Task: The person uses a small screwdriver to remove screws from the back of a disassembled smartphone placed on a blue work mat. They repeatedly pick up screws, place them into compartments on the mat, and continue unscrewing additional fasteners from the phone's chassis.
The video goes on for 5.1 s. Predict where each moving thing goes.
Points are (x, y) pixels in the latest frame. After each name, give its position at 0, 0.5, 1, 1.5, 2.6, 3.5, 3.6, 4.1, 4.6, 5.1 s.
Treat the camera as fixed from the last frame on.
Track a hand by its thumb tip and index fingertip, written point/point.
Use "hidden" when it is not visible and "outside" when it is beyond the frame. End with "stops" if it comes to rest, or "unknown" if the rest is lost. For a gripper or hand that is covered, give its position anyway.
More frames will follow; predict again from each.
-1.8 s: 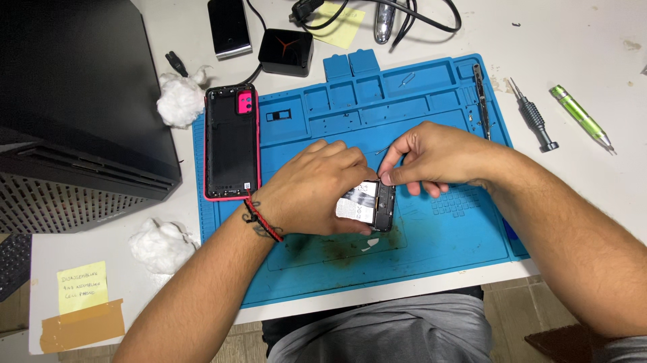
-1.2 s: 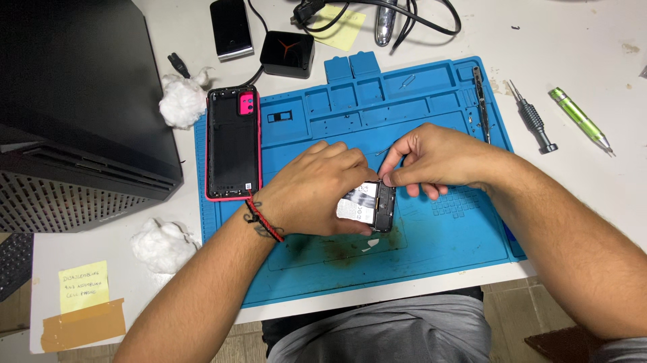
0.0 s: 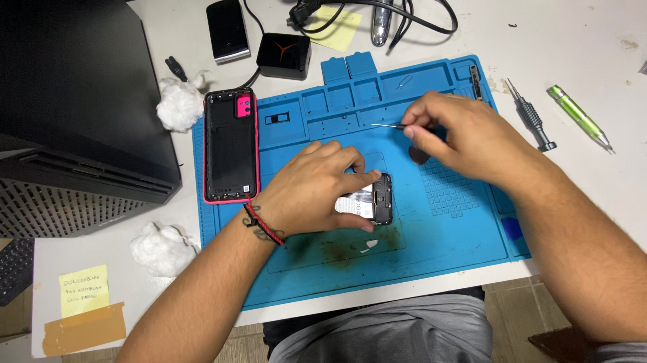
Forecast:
small black screwdriver: (401, 127) (409, 145) (398, 154) (397, 155) (387, 157) (381, 160) stops
left hand: (371, 231)/(373, 180) (369, 231)/(370, 180) (367, 231)/(364, 184) (369, 233)/(366, 180) (375, 182)/(376, 168) (379, 175)/(381, 162) (377, 172)/(376, 164) (377, 178)/(370, 168) (367, 163)/(370, 152) (362, 166)/(372, 163)
right hand: (409, 133)/(408, 129) (404, 144)/(398, 147) (389, 152)/(387, 156) (387, 154)/(384, 158) (371, 164)/(379, 158) (374, 156)/(377, 156) (371, 161)/(373, 162) (369, 171)/(368, 169) (379, 159)/(381, 155) (379, 156)/(377, 151)

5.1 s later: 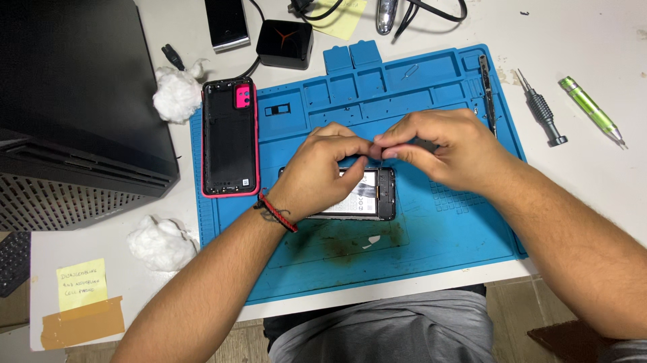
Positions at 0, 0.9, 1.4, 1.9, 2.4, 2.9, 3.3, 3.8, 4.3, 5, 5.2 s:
small black screwdriver: (382, 154) (384, 150) (385, 151) (386, 149) (385, 151) (386, 149) (385, 150) (386, 149) (433, 74) (410, 101) (411, 100)
left hand: (365, 160)/(376, 157) (376, 160)/(379, 160) (384, 163)/(384, 158) (378, 160)/(387, 160) (382, 163)/(387, 161) (380, 161)/(387, 155) (378, 163)/(385, 159) (381, 163)/(385, 161) (372, 196)/(366, 144) (369, 220)/(371, 171) (368, 219)/(366, 174)
right hand: (383, 150)/(381, 145) (382, 143)/(379, 140) (381, 151)/(392, 151) (380, 154)/(397, 150) (379, 153)/(395, 154) (379, 152)/(394, 153) (379, 151)/(396, 151) (374, 148)/(391, 150) (449, 77)/(461, 66) (416, 105)/(415, 99) (393, 107)/(391, 107)

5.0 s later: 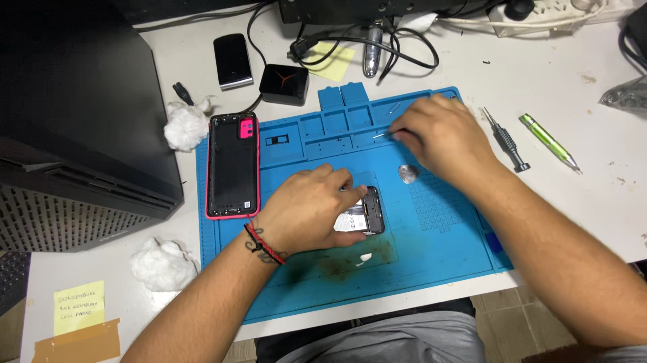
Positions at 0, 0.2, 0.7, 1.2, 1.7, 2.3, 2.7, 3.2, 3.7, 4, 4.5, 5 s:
opened smartphone with exposed battery: (339, 213) (338, 212) (334, 210) (323, 206) (320, 207) (319, 207) (318, 207) (321, 207) stops
small black screwdriver: (394, 132) (395, 131) (397, 129) (399, 127) (399, 127) (399, 127) (399, 127) (397, 128) (398, 131) (396, 163) (380, 169) (379, 171)
left hand: (360, 238)/(361, 193) (359, 237)/(357, 195) (355, 231)/(350, 186) (358, 211)/(359, 196) (356, 205)/(353, 197) (355, 207)/(352, 200) (355, 206)/(352, 200) (359, 199)/(351, 197) (355, 183)/(350, 181) (370, 180)/(369, 164) (371, 184)/(376, 178) (369, 185)/(372, 180)
right hand: (400, 135)/(399, 131) (380, 137)/(378, 137) (373, 134)/(374, 131) (391, 175)/(395, 173) (378, 189)/(380, 189) (373, 193)/(378, 193) (375, 193)/(376, 192) (410, 127)/(410, 125) (404, 129)/(411, 127) (391, 164)/(390, 162) (382, 175)/(383, 156) (379, 177)/(381, 160)

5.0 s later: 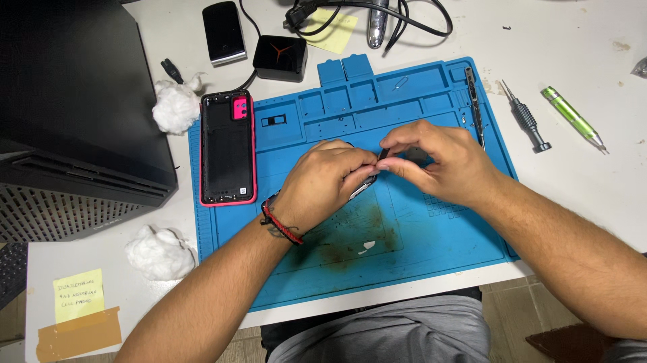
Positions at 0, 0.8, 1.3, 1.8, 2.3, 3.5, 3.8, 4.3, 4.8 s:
small black screwdriver: (383, 154) (382, 158) (381, 157) (383, 157) (380, 159) (376, 164) (392, 149) (415, 104) (398, 117)
left hand: (372, 170)/(376, 163) (372, 169)/(375, 164) (372, 172)/(376, 167) (372, 171)/(379, 165) (371, 171)/(379, 166) (375, 173)/(375, 171) (379, 176)/(377, 158) (360, 197)/(333, 150) (374, 203)/(359, 162)
right hand: (384, 161)/(386, 142) (385, 164)/(386, 147) (385, 159)/(390, 154) (380, 160)/(390, 154) (383, 161)/(386, 158) (366, 164)/(383, 165) (379, 155)/(381, 141) (424, 108)/(428, 97) (408, 117)/(403, 115)

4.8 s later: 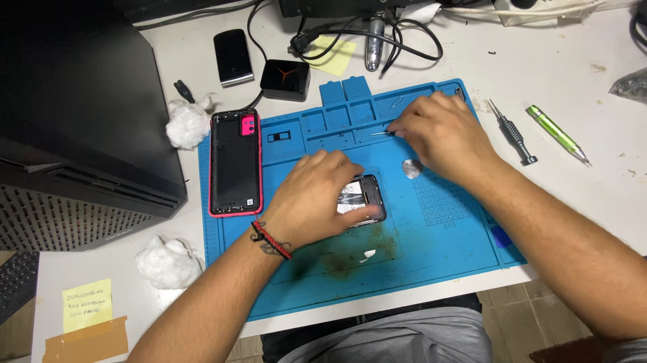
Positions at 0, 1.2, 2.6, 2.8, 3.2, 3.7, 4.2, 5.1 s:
left hand: (373, 213)/(359, 174) (349, 175)/(341, 173) (345, 172)/(339, 169) (351, 174)/(350, 169) (366, 180)/(370, 176) (366, 169)/(370, 172) (370, 174)/(370, 177) (354, 181)/(351, 179)
right hand: (403, 133)/(399, 131) (398, 126)/(389, 125) (382, 128)/(390, 125) (387, 157)/(391, 153) (374, 170)/(373, 170) (376, 166)/(372, 168) (375, 172)/(379, 172) (384, 192)/(385, 186)

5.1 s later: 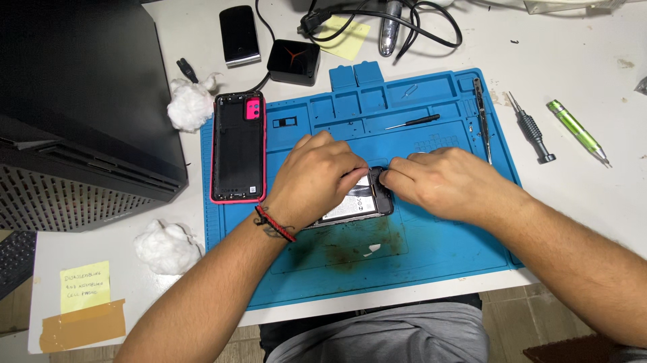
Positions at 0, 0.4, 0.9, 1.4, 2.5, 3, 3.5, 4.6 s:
small black screwdriver: (413, 122) (413, 122) (413, 122) (407, 125) (398, 157) (391, 154) (390, 156) (386, 157)
left hand: (362, 172)/(359, 170) (364, 175)/(360, 174) (374, 190)/(363, 189) (379, 185)/(370, 183) (375, 185)/(374, 161) (383, 170)/(382, 160) (379, 171)/(381, 163) (384, 168)/(381, 162)
right hand: (392, 185)/(394, 178) (394, 179)/(394, 179) (390, 176)/(396, 175) (416, 134)/(415, 132) (399, 160)/(393, 156) (390, 160)/(391, 140) (388, 160)/(393, 146) (380, 156)/(390, 154)

